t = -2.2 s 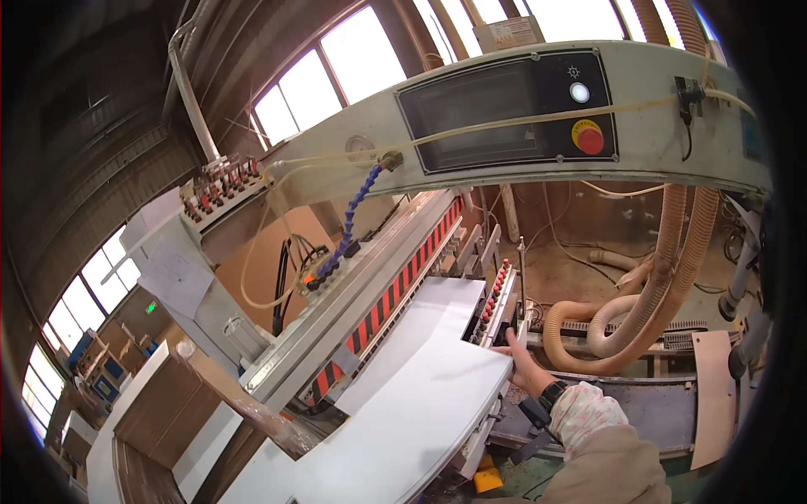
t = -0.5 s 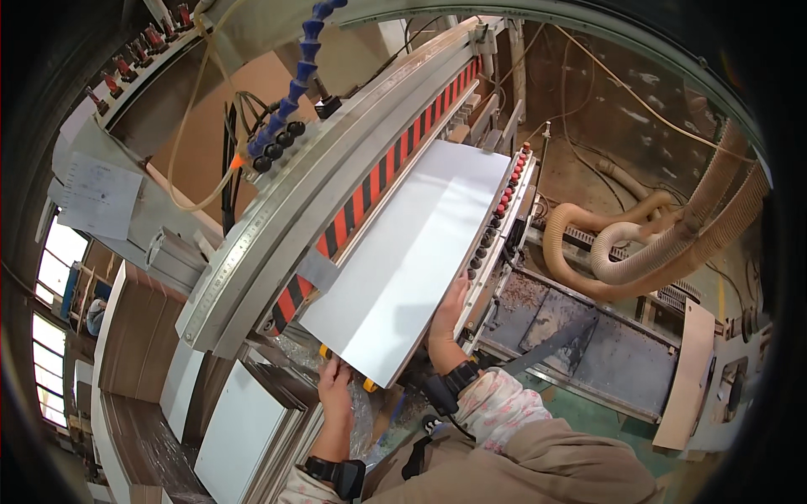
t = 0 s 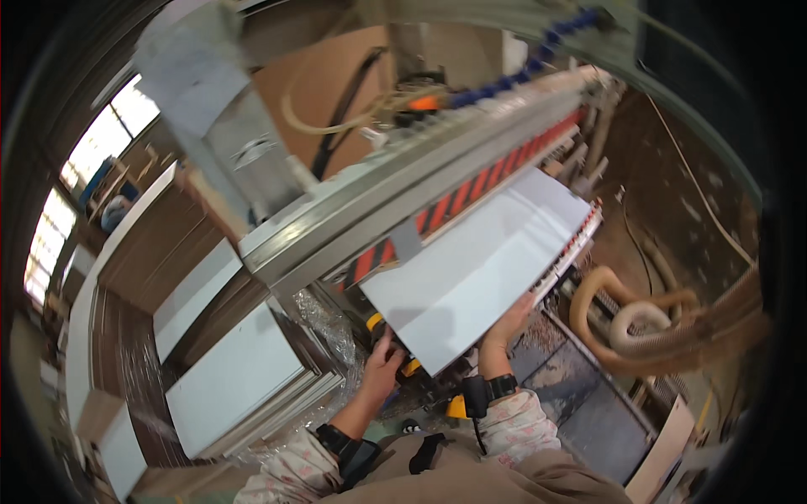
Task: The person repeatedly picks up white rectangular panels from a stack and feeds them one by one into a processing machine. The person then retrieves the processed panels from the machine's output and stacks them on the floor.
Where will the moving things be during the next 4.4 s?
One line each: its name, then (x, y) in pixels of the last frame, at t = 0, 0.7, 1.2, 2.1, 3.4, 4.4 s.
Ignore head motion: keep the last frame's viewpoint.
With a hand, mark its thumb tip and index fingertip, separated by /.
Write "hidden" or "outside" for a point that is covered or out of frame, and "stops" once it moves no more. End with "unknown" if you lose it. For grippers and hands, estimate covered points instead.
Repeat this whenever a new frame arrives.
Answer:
white rectangular panel: (477, 267) (453, 264) (458, 261) (500, 265) (547, 264) (540, 233)
left hand: (402, 352)/(392, 327) (408, 340)/(391, 318) (386, 335)/(390, 318) (362, 397)/(368, 397) (487, 322)/(482, 303) (496, 265)/(501, 248)
right hand: (526, 296)/(526, 287) (526, 291)/(542, 284) (533, 294)/(544, 287) (498, 285)/(526, 279) (500, 292)/(525, 278) (506, 321)/(505, 308)

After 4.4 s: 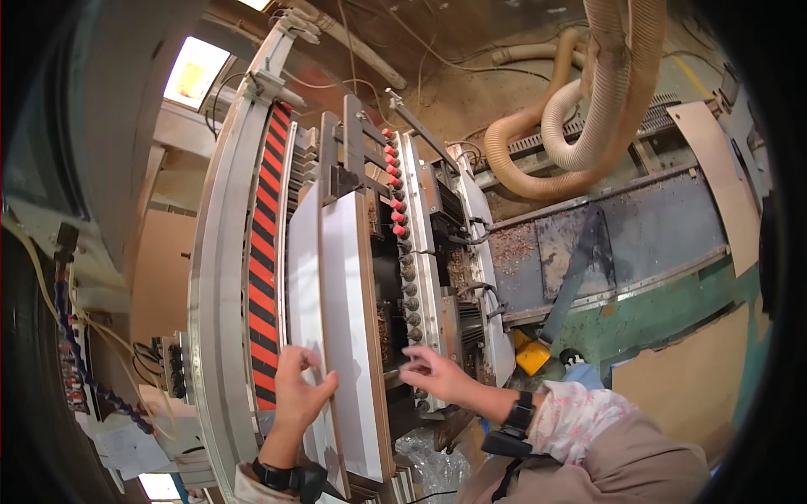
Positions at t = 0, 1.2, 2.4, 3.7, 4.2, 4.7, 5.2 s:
white rectangular panel: (306, 330) (288, 331) (333, 325) (359, 284) stops
white rectangular panel: (351, 330) (341, 332) (435, 329) outside outside outside (375, 501)
left hand: (329, 374)/(312, 365) (305, 352)/(311, 329) (365, 346)/(342, 319) outside outside outside outside
right hand: (403, 378)/(405, 352) (366, 363)/(374, 322) (473, 358)/(465, 343) outside/(358, 502) outside/(373, 501) (344, 489)/(341, 482) (352, 482)/(354, 472)

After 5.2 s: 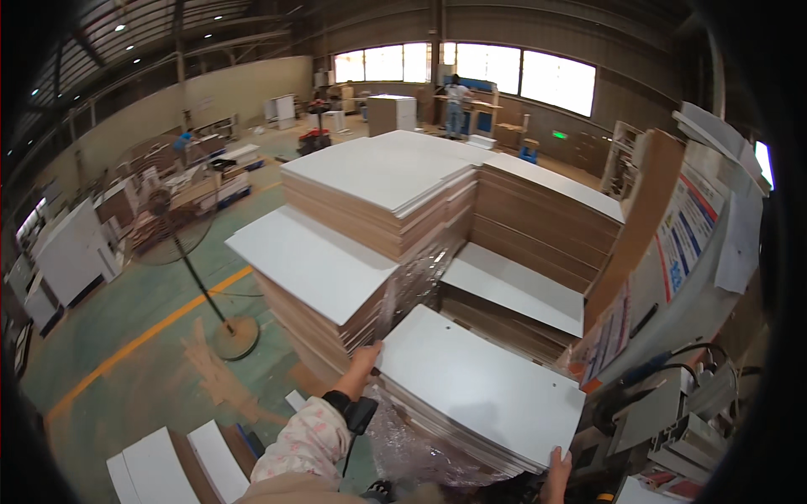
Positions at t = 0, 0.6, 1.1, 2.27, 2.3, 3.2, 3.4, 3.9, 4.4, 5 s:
white rectangular panel: (479, 384) (526, 388) stops
white rectangular panel: (311, 261) (301, 254) (299, 248) (288, 245) (287, 244) (502, 463) outside outside outside hidden
left hand: (383, 341)/(386, 352) (288, 270)/(276, 268) (247, 238)/(245, 247) (226, 232)/(233, 235) (225, 230)/(233, 233) (377, 396)/(390, 398) (448, 466)/(454, 462) outside (580, 502)/(572, 493) (607, 497)/(604, 495)
right hand: (559, 448)/(559, 444) (382, 339)/(396, 330) (355, 327)/(376, 319) (369, 333)/(378, 329) (372, 333)/(377, 331) outside outside unknown

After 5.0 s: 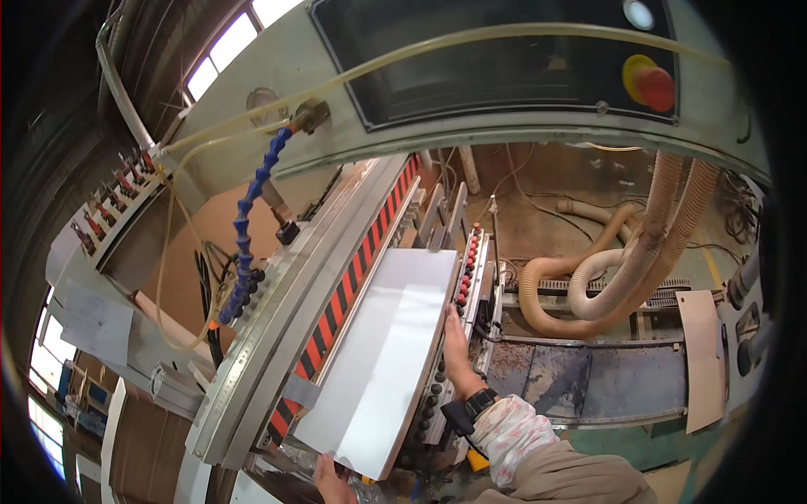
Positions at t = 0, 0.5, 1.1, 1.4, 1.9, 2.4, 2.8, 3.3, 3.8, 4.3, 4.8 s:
white rectangular panel: (381, 357) (383, 366) (385, 368) (408, 351) (397, 355) (389, 358) (383, 354) (393, 349) (398, 336) (398, 334) (378, 312)
left hand: (321, 455)/(328, 447) (347, 454)/(344, 444) (372, 457)/(347, 438) (344, 494)/(329, 475) (309, 498)/(302, 491) (313, 502)/(306, 493) outside/(346, 494) (400, 401)/(389, 382) (413, 380)/(404, 368) (413, 377)/(411, 350) (368, 357)/(368, 325)
right hand: (454, 314)/(447, 304) (451, 316)/(441, 305) (443, 357)/(446, 342) (444, 351)/(445, 339) (436, 361)/(452, 348) (423, 366)/(444, 353) (406, 371)/(433, 356) (464, 394)/(456, 392) (485, 401)/(477, 402) (464, 407)/(456, 409) (427, 383)/(421, 381)

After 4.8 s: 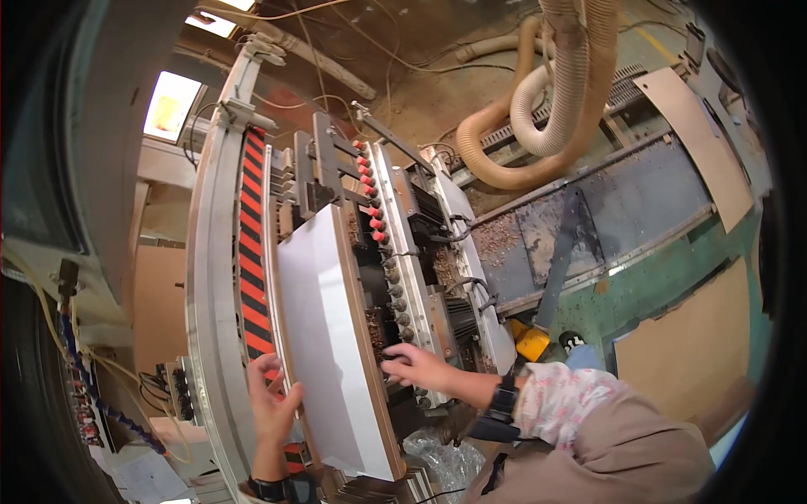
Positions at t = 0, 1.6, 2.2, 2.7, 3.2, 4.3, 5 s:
white rectangular panel: (328, 340) (327, 344) (340, 337) (343, 334) (351, 332) (350, 443) outside
white rectangular panel: (277, 340) (278, 353) (300, 348) (300, 346) (303, 342) hidden (327, 414)
left hand: (299, 388)/(277, 359) (300, 412)/(297, 393) (335, 415)/(367, 393) (335, 414)/(344, 406) (334, 413)/(332, 402) outside outside
right hand: (386, 363)/(388, 355) (356, 352)/(352, 346) (362, 345)/(353, 332) (344, 348)/(354, 323) (361, 341)/(357, 333) (442, 388)/(418, 366) outside

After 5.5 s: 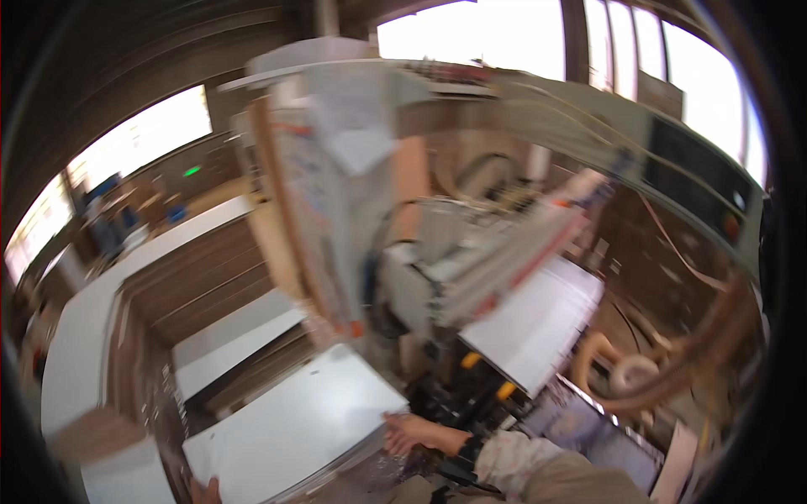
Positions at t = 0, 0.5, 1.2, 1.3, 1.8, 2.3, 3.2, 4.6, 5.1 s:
white rectangular panel: (536, 321) (532, 318) (532, 317) (536, 316) (548, 299) (548, 299) (548, 299) (548, 299) hidden
white rectangular panel: (126, 476) (126, 476) (126, 476) (126, 476) (126, 476) (126, 488) (127, 502) (518, 375) (537, 319)
left hand: (215, 484)/(207, 476) (457, 419)/(453, 411) (502, 379)/(485, 372) (492, 403)/(477, 393) outside unknown
right hand: (386, 416)/(388, 439) (559, 346)/(572, 344) (561, 335)/(572, 327) (573, 323)/(583, 314) outside/(243, 498) outside/(207, 503) (199, 479)/(207, 486) (608, 351)/(587, 344) (565, 326)/(577, 331)

